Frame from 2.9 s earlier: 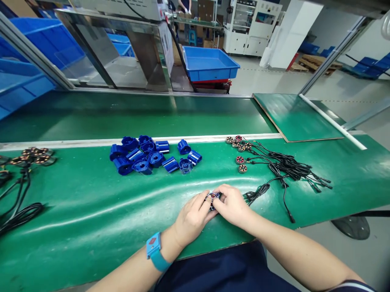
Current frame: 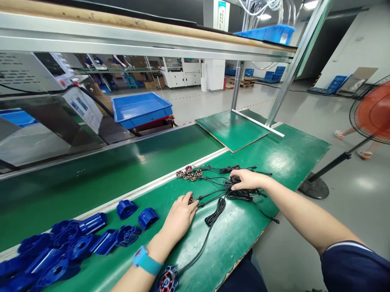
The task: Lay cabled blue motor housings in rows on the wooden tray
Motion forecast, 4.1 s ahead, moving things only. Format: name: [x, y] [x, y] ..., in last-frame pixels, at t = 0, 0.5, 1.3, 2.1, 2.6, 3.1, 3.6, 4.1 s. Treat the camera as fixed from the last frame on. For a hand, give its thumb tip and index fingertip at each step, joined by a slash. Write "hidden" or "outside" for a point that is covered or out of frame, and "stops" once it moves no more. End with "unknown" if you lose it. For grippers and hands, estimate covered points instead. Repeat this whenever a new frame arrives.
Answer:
copper stator with black cable: [190, 202] [182, 210] [180, 207] [180, 209] [176, 215] [173, 218] stops
red stator with black cable: [191, 198] [181, 206] [179, 203] [179, 204] [178, 206] stops
left hand: [195, 207]/[198, 203] [185, 213]/[187, 208] [188, 210]/[186, 208] [187, 211]/[186, 208] [179, 218]/[176, 203] [176, 221]/[175, 205] [174, 218]/[169, 201] [176, 218]/[168, 204]
right hand: [232, 189]/[231, 181] [236, 176]/[225, 172] [229, 201]/[229, 196] [233, 171]/[231, 171] [231, 190]/[226, 188] [225, 204]/[223, 203] [212, 192]/[217, 192] [214, 188]/[216, 189]

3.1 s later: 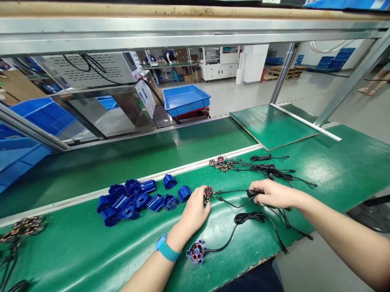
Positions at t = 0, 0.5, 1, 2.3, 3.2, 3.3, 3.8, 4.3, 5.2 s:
blue motor housing: [184, 193] [184, 193] [184, 193] [184, 193] [191, 196] [187, 199] [194, 199] [195, 204] [196, 204]
copper stator with black cable: [206, 199] [203, 197] [202, 198] [204, 196] [204, 195] [206, 193] [203, 182] [196, 199] [195, 200]
red stator with black cable: [208, 191] [207, 189] [207, 190] [210, 182] stops
left hand: [206, 202]/[207, 188] [205, 198]/[202, 183] [207, 199]/[201, 185] [197, 198]/[192, 187] [194, 200]/[192, 189] [192, 200]/[185, 195] [197, 203]/[192, 191] [196, 207]/[194, 195] [198, 207]/[193, 194]
right hand: [257, 199]/[254, 198] [246, 184]/[250, 185] [247, 181]/[248, 183] [210, 203]/[206, 194] [204, 198]/[204, 195] [205, 197]/[205, 193] [201, 189]/[200, 182] [198, 204]/[194, 198] [198, 205]/[194, 196]

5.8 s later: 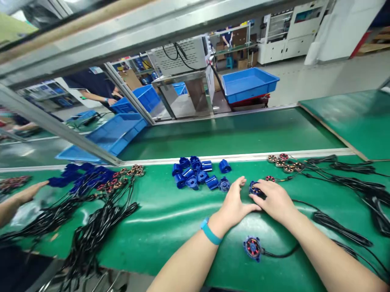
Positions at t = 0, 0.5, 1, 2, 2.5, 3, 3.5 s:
left hand: [261, 211]/[244, 178] [254, 202]/[247, 180] [258, 205]/[252, 179] [258, 204]/[258, 193] [256, 202]/[257, 190] [256, 202]/[260, 190] [263, 204]/[260, 190]
right hand: [252, 192]/[252, 187] [249, 194]/[248, 187] [257, 198]/[254, 183] [262, 192]/[265, 200] [262, 188]/[267, 199] [260, 190]/[268, 200] [259, 192]/[273, 199]

